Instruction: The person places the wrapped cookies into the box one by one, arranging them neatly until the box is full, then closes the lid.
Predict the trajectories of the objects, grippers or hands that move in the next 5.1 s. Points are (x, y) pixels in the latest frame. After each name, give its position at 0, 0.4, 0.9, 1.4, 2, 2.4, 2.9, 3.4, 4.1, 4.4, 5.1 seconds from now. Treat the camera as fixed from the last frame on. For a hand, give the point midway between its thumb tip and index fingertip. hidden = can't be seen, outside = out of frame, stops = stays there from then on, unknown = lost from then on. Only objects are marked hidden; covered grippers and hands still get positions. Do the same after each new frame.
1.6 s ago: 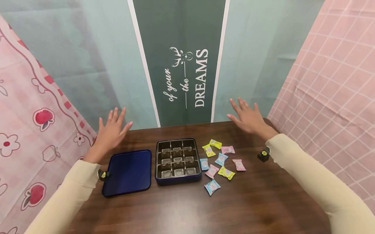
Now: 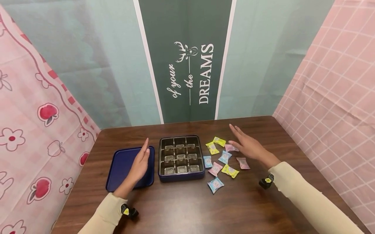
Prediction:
pink wrapped cookie: (231, 148) (231, 148) (231, 148) (231, 147) (231, 146) (233, 145) (233, 143) (234, 141) (229, 138) (222, 138) (213, 139)
left hand: (151, 144) (155, 149) (158, 153) stops
right hand: (235, 134) (237, 142) (237, 147) (238, 147) (237, 147) (237, 147) (239, 144) (241, 142) (235, 138) (229, 138) (221, 139)

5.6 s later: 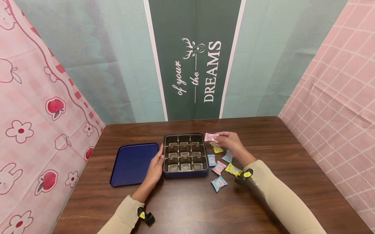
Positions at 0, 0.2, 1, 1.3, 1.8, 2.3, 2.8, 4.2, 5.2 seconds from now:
pink wrapped cookie: (212, 138) (208, 137) (203, 138) (201, 137) (199, 137) (198, 138) (197, 139) stops
right hand: (219, 137) (216, 138) (210, 137) (208, 136) (207, 136) (205, 136) (203, 137) (208, 136) (217, 139)

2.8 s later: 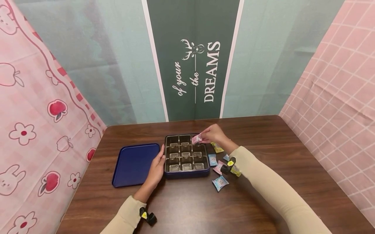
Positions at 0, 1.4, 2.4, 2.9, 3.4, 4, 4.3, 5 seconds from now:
right hand: (204, 137) (208, 136) (217, 139) (221, 142) (223, 145) (223, 150) (223, 149) (222, 147)

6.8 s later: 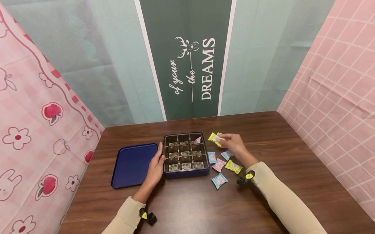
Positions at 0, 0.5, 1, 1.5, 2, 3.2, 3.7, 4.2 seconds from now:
yellow wrapped cookie: (215, 139) (214, 140) (210, 141) (207, 143) (205, 144) (200, 146) stops
right hand: (222, 139) (221, 140) (217, 141) (213, 142) (210, 143) (206, 144) stops

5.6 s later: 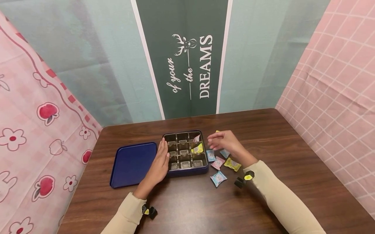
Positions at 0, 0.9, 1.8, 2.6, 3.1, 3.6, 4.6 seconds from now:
right hand: (212, 140) (219, 137) (228, 133) (230, 133) (228, 133) stops

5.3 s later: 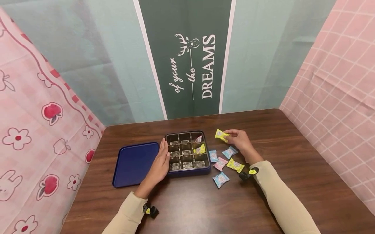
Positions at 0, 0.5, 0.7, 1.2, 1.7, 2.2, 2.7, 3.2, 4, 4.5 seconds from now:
yellow wrapped cookie: (222, 136) (221, 136) (220, 136) (215, 138) (209, 139) (203, 141) (198, 142) (194, 143) (189, 147) (187, 149)
right hand: (229, 135) (228, 134) (228, 135) (222, 136) (216, 137) (209, 139) (204, 140) (200, 141) (194, 146) (192, 147)

